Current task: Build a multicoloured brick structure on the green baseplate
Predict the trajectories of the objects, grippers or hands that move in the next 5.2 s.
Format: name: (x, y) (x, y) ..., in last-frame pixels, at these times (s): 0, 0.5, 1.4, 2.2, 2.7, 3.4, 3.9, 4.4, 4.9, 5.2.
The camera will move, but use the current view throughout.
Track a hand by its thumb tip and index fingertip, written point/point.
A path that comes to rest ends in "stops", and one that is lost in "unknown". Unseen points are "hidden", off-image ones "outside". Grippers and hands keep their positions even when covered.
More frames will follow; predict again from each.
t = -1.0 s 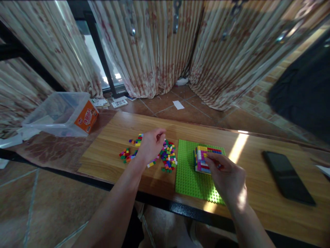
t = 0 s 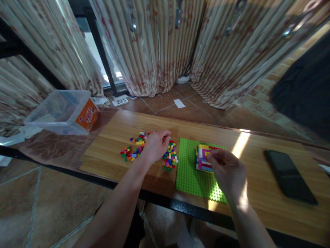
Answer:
left hand: (168, 138)/(172, 136) (170, 139)/(174, 137) (204, 164)/(208, 155) (203, 161)/(207, 146) (196, 154)/(196, 140) (161, 130)/(164, 125) (156, 127)/(158, 121) (154, 127)/(156, 122) (180, 148)/(180, 148) (182, 148)/(181, 147)
right hand: (208, 155)/(210, 154) (215, 153)/(217, 153) (226, 150)/(224, 149) (219, 150)/(219, 148) (222, 150)/(222, 146) (179, 162)/(175, 160) (156, 167)/(151, 160) (153, 165)/(154, 157) (174, 150)/(178, 143) (185, 150)/(186, 145)

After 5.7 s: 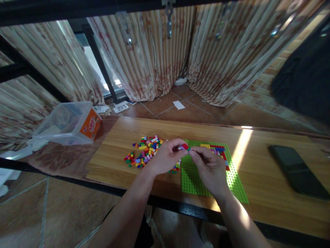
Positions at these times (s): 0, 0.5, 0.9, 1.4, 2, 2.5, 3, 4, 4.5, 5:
small teal brick: (189, 150) (192, 152) (223, 148) (213, 155) (212, 154) (212, 154) hidden hidden hidden hidden
small red brick: (185, 147) (186, 146) (181, 142) (183, 144) (183, 144) (186, 146) (194, 150) (198, 152) (192, 147) (193, 148)
small pale lilac brick: (181, 148) (182, 147) (178, 144) (179, 145) (179, 145) (182, 148) (190, 151) (194, 154) (188, 149) (188, 150)
left hand: (190, 152)/(188, 153) (190, 151)/(188, 152) (185, 147)/(184, 148) (187, 148)/(186, 149) (186, 148)/(186, 150) (189, 150)/(188, 152) (196, 155)/(197, 155) (201, 156)/(201, 159) (194, 151)/(194, 155) (195, 152)/(195, 155)
right hand: (192, 153)/(189, 152) (196, 152)/(193, 150) (225, 150)/(225, 148) (215, 156)/(213, 155) (214, 154)/(212, 152) (213, 154)/(213, 151) (211, 153)/(214, 149) (206, 157)/(202, 155) (225, 154)/(220, 154) (217, 156)/(213, 155)

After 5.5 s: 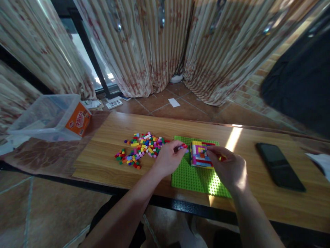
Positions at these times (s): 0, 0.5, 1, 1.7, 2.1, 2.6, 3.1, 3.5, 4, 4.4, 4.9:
small red brick: (185, 146) (186, 146) (187, 147) (190, 147) (192, 148) (186, 145) stops
small purple brick: hidden hidden hidden (193, 151) (195, 153) (210, 148) (208, 152) (205, 153) (207, 153) (210, 151) (207, 150)
small pale lilac brick: (180, 147) (181, 148) (182, 149) (186, 149) (187, 150) (182, 146) stops
left hand: (186, 149)/(187, 151) (187, 150)/(187, 153) (188, 151)/(188, 153) (191, 151)/(193, 149) (194, 152)/(194, 152) (188, 148)/(189, 150) stops
right hand: (209, 152)/(207, 150) (207, 149)/(206, 148) (207, 150)/(206, 148) (197, 154)/(194, 150) (196, 154)/(193, 153) (213, 150)/(210, 150) (211, 153)/(209, 155) (208, 153)/(209, 157) (207, 154)/(209, 155) (211, 150)/(211, 153) (208, 149)/(209, 151)

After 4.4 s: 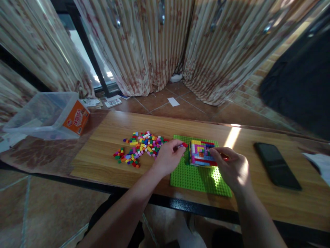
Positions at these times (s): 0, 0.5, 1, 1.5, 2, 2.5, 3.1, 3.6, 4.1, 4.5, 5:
small red brick: (185, 145) (184, 145) (184, 144) (180, 142) (181, 144) (182, 144) (182, 144) (182, 144) (185, 147) (187, 148) (193, 150)
small dark green brick: (188, 162) (188, 162) (188, 162) (186, 163) (190, 155) (220, 148) (212, 146) (207, 144) (206, 145) hidden hidden
small pale lilac brick: (180, 146) (180, 147) (180, 146) (177, 143) (177, 145) (178, 145) (179, 144) (178, 144) (181, 146) (182, 147) (187, 151)
left hand: (185, 148)/(186, 149) (185, 148)/(186, 150) (184, 148)/(186, 150) (181, 145)/(182, 146) (180, 146)/(183, 147) (182, 147)/(184, 148) (182, 147)/(183, 148) (181, 147)/(183, 148) (184, 149)/(186, 150) (187, 150)/(189, 150) (194, 154)/(196, 155)
right hand: (210, 149)/(209, 152) (207, 148)/(208, 151) (208, 148)/(208, 151) (190, 165)/(185, 162) (194, 157)/(191, 155) (224, 146)/(221, 145) (214, 148)/(212, 148) (208, 146)/(209, 144) (206, 146)/(208, 144) (219, 142)/(217, 141) (196, 152)/(192, 150)

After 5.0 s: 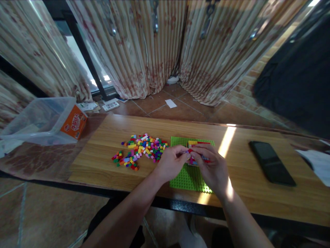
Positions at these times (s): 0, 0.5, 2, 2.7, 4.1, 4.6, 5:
small red brick: (190, 151) (203, 146) (207, 150) (206, 149) hidden hidden hidden
left hand: (191, 155)/(194, 156) (187, 152)/(190, 152) (182, 150)/(184, 149) (183, 150)/(186, 150) (182, 150)/(186, 144) (183, 152)/(187, 146) (183, 152)/(187, 147)
right hand: (193, 152)/(189, 151) (207, 148)/(203, 147) (209, 149)/(208, 152) (207, 149)/(205, 151) (215, 148)/(214, 149) (209, 148)/(208, 148) (210, 147)/(209, 146)

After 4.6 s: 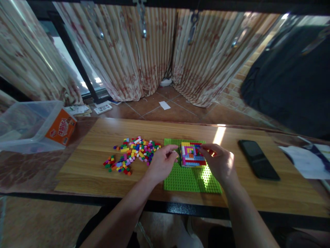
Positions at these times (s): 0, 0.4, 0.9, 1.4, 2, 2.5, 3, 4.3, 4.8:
small orange-yellow brick: hidden hidden hidden hidden (176, 152) (193, 147) (201, 150) (203, 148) (199, 148)
left hand: (176, 154)/(180, 148) (176, 154)/(180, 148) (176, 154)/(180, 148) (176, 153)/(179, 148) (175, 151)/(179, 145) (173, 150)/(178, 146) (171, 151)/(173, 150) stops
right hand: (201, 149)/(200, 149) (202, 148)/(201, 147) (200, 143)/(199, 143) (198, 145)/(197, 143) (185, 155)/(182, 150) (196, 149)/(195, 149) (203, 151)/(203, 153) (202, 147)/(203, 151) (199, 147)/(201, 152)

